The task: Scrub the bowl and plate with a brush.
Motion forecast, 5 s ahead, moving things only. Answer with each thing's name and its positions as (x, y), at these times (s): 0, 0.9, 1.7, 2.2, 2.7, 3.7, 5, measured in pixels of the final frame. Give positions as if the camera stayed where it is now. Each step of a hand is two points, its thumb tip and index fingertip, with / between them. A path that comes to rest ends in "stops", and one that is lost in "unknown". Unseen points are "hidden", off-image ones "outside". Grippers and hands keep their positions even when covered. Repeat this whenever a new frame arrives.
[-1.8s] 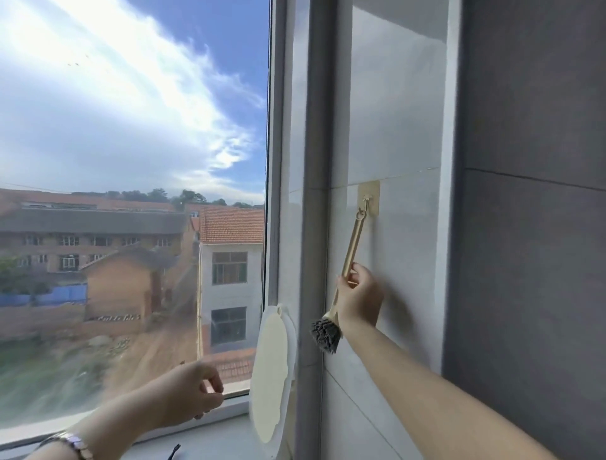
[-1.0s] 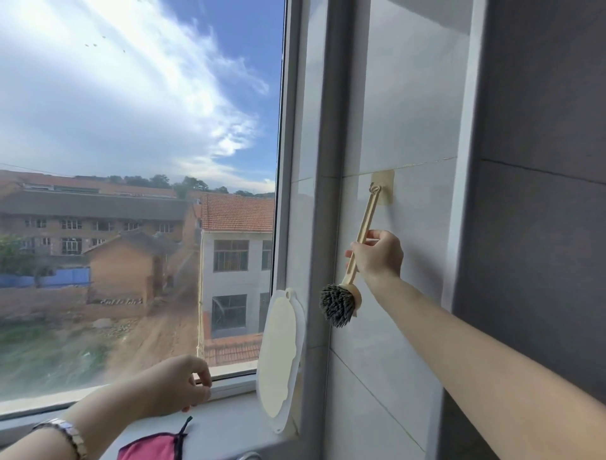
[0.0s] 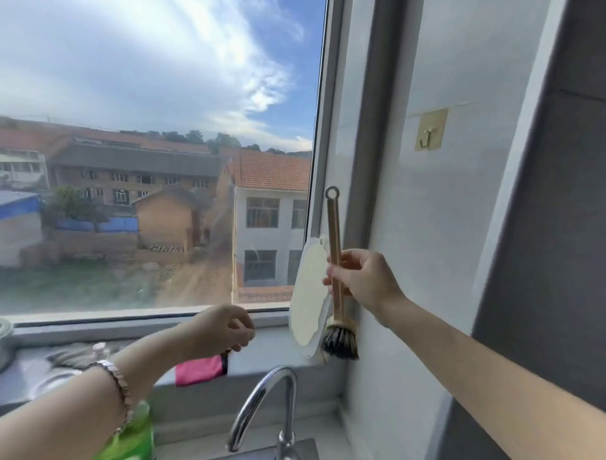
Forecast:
wooden-handled dish brush: (336, 280) outside outside outside outside outside outside
left hand: (251, 336)/(252, 338) outside outside outside outside outside outside
right hand: (328, 268)/(326, 266) outside outside outside outside outside outside

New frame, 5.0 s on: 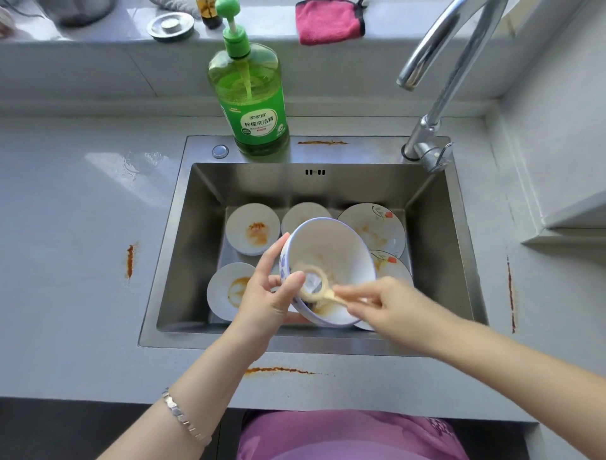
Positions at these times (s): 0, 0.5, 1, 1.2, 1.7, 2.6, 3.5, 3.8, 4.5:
wooden-handled dish brush: (343, 300) (340, 293) (359, 292) (336, 314) (383, 276) (391, 256) (349, 311) stops
white bowl with blue rim and flowers: (328, 271) (312, 262) (304, 279) (305, 277) (309, 283) (296, 238) (297, 278) (299, 277) (307, 285)
left hand: (308, 272)/(296, 233) (298, 272)/(284, 224) (288, 272)/(286, 228) (287, 267)/(285, 229) (277, 264)/(286, 233) (267, 261)/(247, 218) (265, 258)/(272, 228) (272, 255)/(279, 230) (279, 268)/(284, 247)
right hand: (346, 304)/(325, 289) (343, 293)/(323, 281) (365, 290)/(345, 291) (341, 318)/(320, 312) (358, 274)/(363, 246) (385, 245)/(380, 220) (348, 309)/(325, 304) (351, 307)/(327, 302) (361, 309)/(329, 297)

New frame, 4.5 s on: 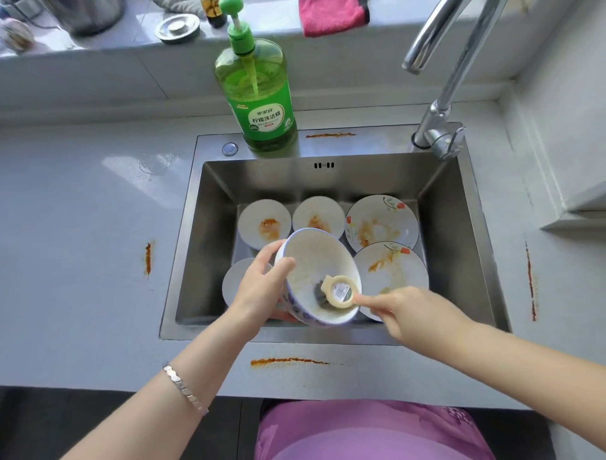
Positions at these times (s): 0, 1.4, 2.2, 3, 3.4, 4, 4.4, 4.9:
wooden-handled dish brush: (365, 302) (344, 306) (343, 278) (341, 264) (350, 273) (410, 316) (406, 282) (386, 264)
white bowl with blue rim and flowers: (318, 276) (330, 282) (332, 291) (328, 269) (326, 277) (335, 275) (352, 269) (326, 271)
left hand: (290, 259)/(295, 239) (294, 258)/(308, 247) (298, 265)/(310, 247) (301, 260)/(305, 233) (296, 261)/(298, 237) (295, 273)/(305, 248) (371, 313)/(367, 279) (327, 281)/(326, 261)
right hand: (373, 298)/(341, 287) (340, 305)/(319, 301) (353, 295)/(324, 276) (339, 266)/(317, 249) (353, 277)/(331, 268) (364, 268)/(361, 243) (376, 259)/(387, 237) (389, 274)/(371, 251)

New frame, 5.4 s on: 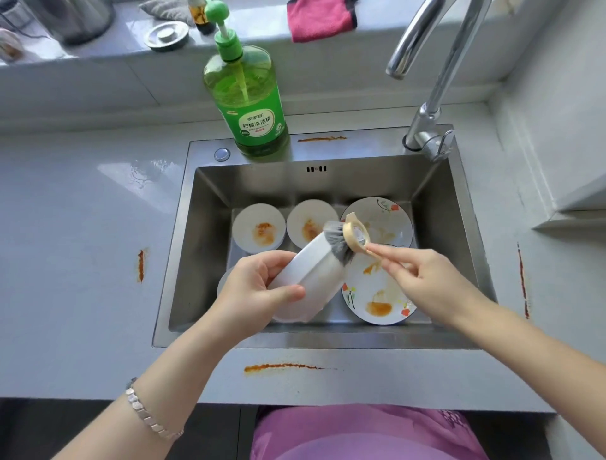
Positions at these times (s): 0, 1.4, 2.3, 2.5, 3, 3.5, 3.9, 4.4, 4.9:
wooden-handled dish brush: (379, 256) (375, 244) (379, 270) (378, 267) (366, 270) (382, 255) (377, 242) (354, 251) (361, 258)
white bowl with blue rim and flowers: (309, 278) (322, 275) (305, 273) (302, 274) (295, 273) (296, 252) (293, 245) (306, 285) (307, 286)
left hand: (309, 290)/(310, 261) (304, 289)/(302, 269) (311, 278)/(302, 264) (305, 279)/(300, 264) (308, 287)/(297, 264) (285, 260)/(282, 242) (279, 239)/(280, 227) (308, 277)/(306, 261) (307, 280)/(305, 266)
right hand: (379, 261)/(353, 243) (354, 299)/(361, 211) (380, 274)/(357, 256) (379, 271)/(355, 250) (367, 273)/(345, 256) (382, 251)/(364, 239) (377, 234)/(356, 222) (354, 245)/(330, 238) (367, 254)/(346, 243)

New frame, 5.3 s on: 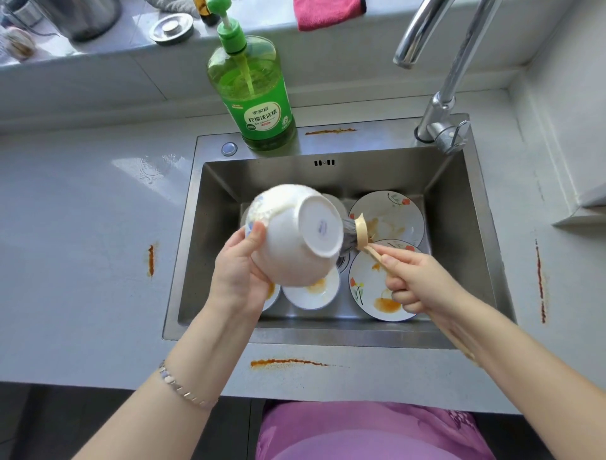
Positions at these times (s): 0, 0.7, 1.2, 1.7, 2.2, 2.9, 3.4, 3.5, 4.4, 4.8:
wooden-handled dish brush: (383, 261) (352, 270) (349, 267) (370, 274) (364, 285) (368, 258) (344, 275) (346, 273) (339, 263) (385, 256)
white bowl with blue rim and flowers: (294, 235) (284, 204) (288, 208) (299, 204) (294, 245) (307, 263) (287, 266) (284, 268) (245, 262) (269, 262)
white bowl with blue rim and flowers: (312, 289) (312, 289) (312, 289) (312, 289) (312, 289) (312, 289) (312, 289) (312, 289) (289, 263) (323, 253)
left hand: (264, 218)/(272, 213) (284, 201)/(280, 203) (293, 203)/(286, 206) (289, 204)/(287, 202) (283, 235)/(282, 231) (296, 247)/(297, 242) (280, 252)/(279, 247) (278, 255)/(276, 250) (244, 263)/(241, 262) (269, 274)/(262, 274)
right hand: (381, 255)/(365, 243) (349, 259)/(337, 234) (349, 270)/(336, 240) (371, 267)/(360, 246) (365, 281)/(349, 257) (371, 252)/(354, 234) (347, 272)/(330, 257) (349, 271)/(332, 258) (334, 271)/(332, 271) (375, 269)/(383, 274)

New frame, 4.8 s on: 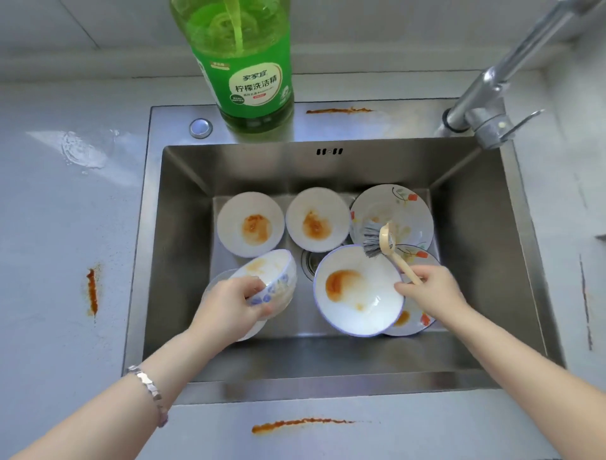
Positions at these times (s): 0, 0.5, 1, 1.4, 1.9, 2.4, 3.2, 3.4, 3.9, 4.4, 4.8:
wooden-handled dish brush: (409, 271) (503, 296) (480, 279) (470, 283) (459, 312) (421, 371) (436, 299) (407, 324) (407, 353) (449, 359) (475, 304)
white bowl with blue rim and flowers: (265, 284) (313, 295) (317, 321) stops
white bowl with blue rim and flowers: (358, 290) (479, 322) (458, 306) (491, 349) hidden hidden hidden hidden hidden hidden outside
left hand: (270, 304)/(262, 309) (315, 321)/(313, 322) (335, 310)/(332, 304) (364, 326)/(345, 266) (389, 350)/(353, 283) (378, 349)/(345, 287) (363, 319)/(351, 268) (362, 320)/(358, 263) (336, 304)/(336, 248) (345, 336)/(353, 273) (354, 325)/(350, 281)
right hand: (397, 288)/(407, 293) (483, 313)/(481, 310) (457, 296)/(455, 288) (437, 305)/(435, 290) (467, 318)/(429, 287) (426, 375)/(385, 353) (453, 308)/(414, 284) (422, 334)/(385, 311) (418, 357)/(380, 340) (459, 357)/(420, 351) (437, 313)/(428, 282)

